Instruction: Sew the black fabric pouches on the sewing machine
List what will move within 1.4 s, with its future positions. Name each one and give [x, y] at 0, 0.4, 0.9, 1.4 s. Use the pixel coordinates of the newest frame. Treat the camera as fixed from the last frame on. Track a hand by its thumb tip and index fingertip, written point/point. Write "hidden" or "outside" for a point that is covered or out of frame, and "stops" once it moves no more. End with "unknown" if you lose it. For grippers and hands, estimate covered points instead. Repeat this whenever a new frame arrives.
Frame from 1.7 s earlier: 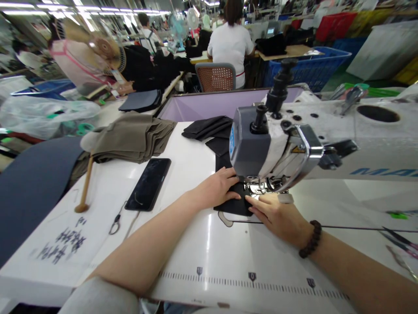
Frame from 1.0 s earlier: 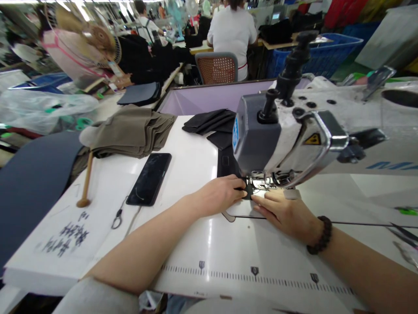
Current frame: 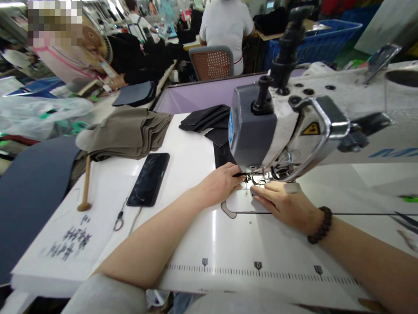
black fabric pouch: [227, 159] [224, 157] [214, 196] [214, 197]
left hand: [244, 186]/[243, 183] [244, 186]/[244, 182] [246, 217]/[248, 209] [246, 218]/[250, 210]
right hand: [258, 197]/[253, 192] [258, 198]/[253, 193] [261, 213]/[257, 209] [258, 221]/[257, 214]

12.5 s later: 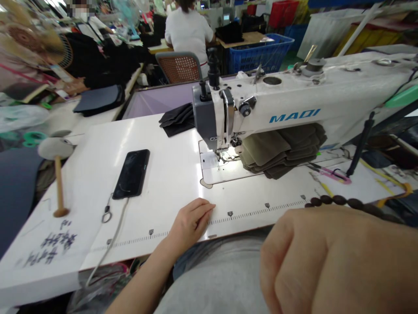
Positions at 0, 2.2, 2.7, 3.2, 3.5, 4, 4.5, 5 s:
olive and black fabric pouch piece: hidden hidden hidden [274, 147] [272, 172] [194, 210] [190, 203] [192, 193]

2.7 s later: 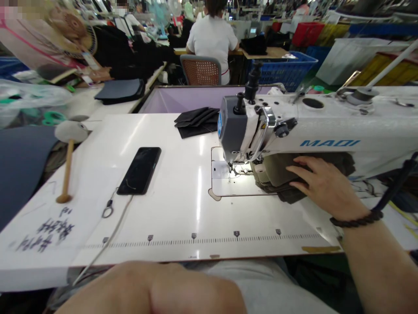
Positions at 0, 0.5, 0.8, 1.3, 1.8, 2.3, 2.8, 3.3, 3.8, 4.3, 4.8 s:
olive and black fabric pouch piece: hidden [296, 170] [295, 200] [201, 223] [197, 214] [200, 204] [206, 206] [205, 207] [206, 208] [206, 207] [202, 206]
right hand: [294, 177]/[290, 171] [315, 176]/[307, 174] [309, 250]/[294, 249] [257, 278]/[242, 241] [236, 218]/[237, 189] [230, 209]/[226, 197] [235, 207]/[233, 200] [233, 203]/[231, 196] [232, 206]/[234, 197] [232, 206]/[233, 196] [233, 202]/[230, 195]

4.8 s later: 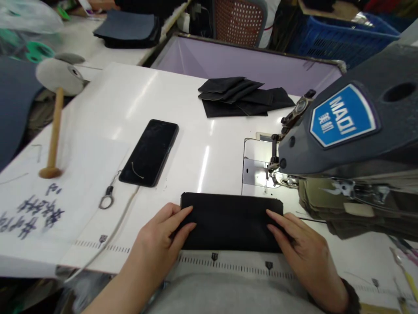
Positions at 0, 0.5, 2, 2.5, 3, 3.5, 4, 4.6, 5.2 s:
olive and black fabric pouch piece: [231, 222] [230, 222] [235, 224] [230, 224] [233, 221] [231, 224] [249, 184] [251, 177] [259, 171]
left hand: [190, 221]/[194, 209] [192, 222]/[194, 209] [198, 231]/[212, 220] [240, 232]/[233, 218] [241, 236]/[233, 202] [195, 240]/[199, 213] [252, 199]/[251, 171] [265, 198]/[256, 178] [276, 197]/[268, 170]
right hand: [274, 227]/[267, 212] [275, 222]/[267, 212] [271, 222]/[267, 207] [243, 235]/[241, 209] [236, 244]/[239, 207] [236, 240]/[239, 206] [278, 234]/[264, 220] [281, 220]/[271, 206] [281, 210]/[271, 199]

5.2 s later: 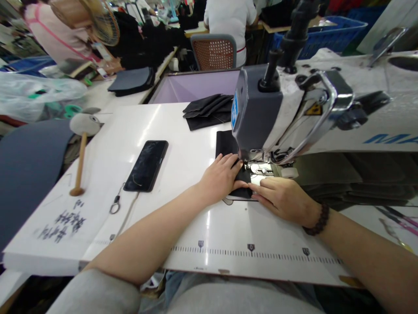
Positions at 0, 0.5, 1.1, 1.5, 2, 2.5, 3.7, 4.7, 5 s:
olive and black fabric pouch piece: [233, 165] [232, 163] [232, 163] [232, 163] [233, 162] [232, 163] [227, 146] [209, 190] [210, 183]
left hand: [250, 185]/[243, 164] [249, 183]/[242, 162] [250, 183]/[242, 162] [249, 182]/[241, 163] [249, 183]/[242, 162] [246, 191]/[244, 190] [243, 175]/[242, 172] [239, 208]/[236, 212] [238, 202]/[237, 204]
right hand: [254, 195]/[249, 189] [254, 193]/[249, 186] [255, 193]/[249, 187] [254, 192]/[251, 189] [254, 191]/[250, 187] [254, 198]/[252, 195] [251, 188]/[247, 178] [255, 207]/[253, 204] [253, 204]/[253, 201]

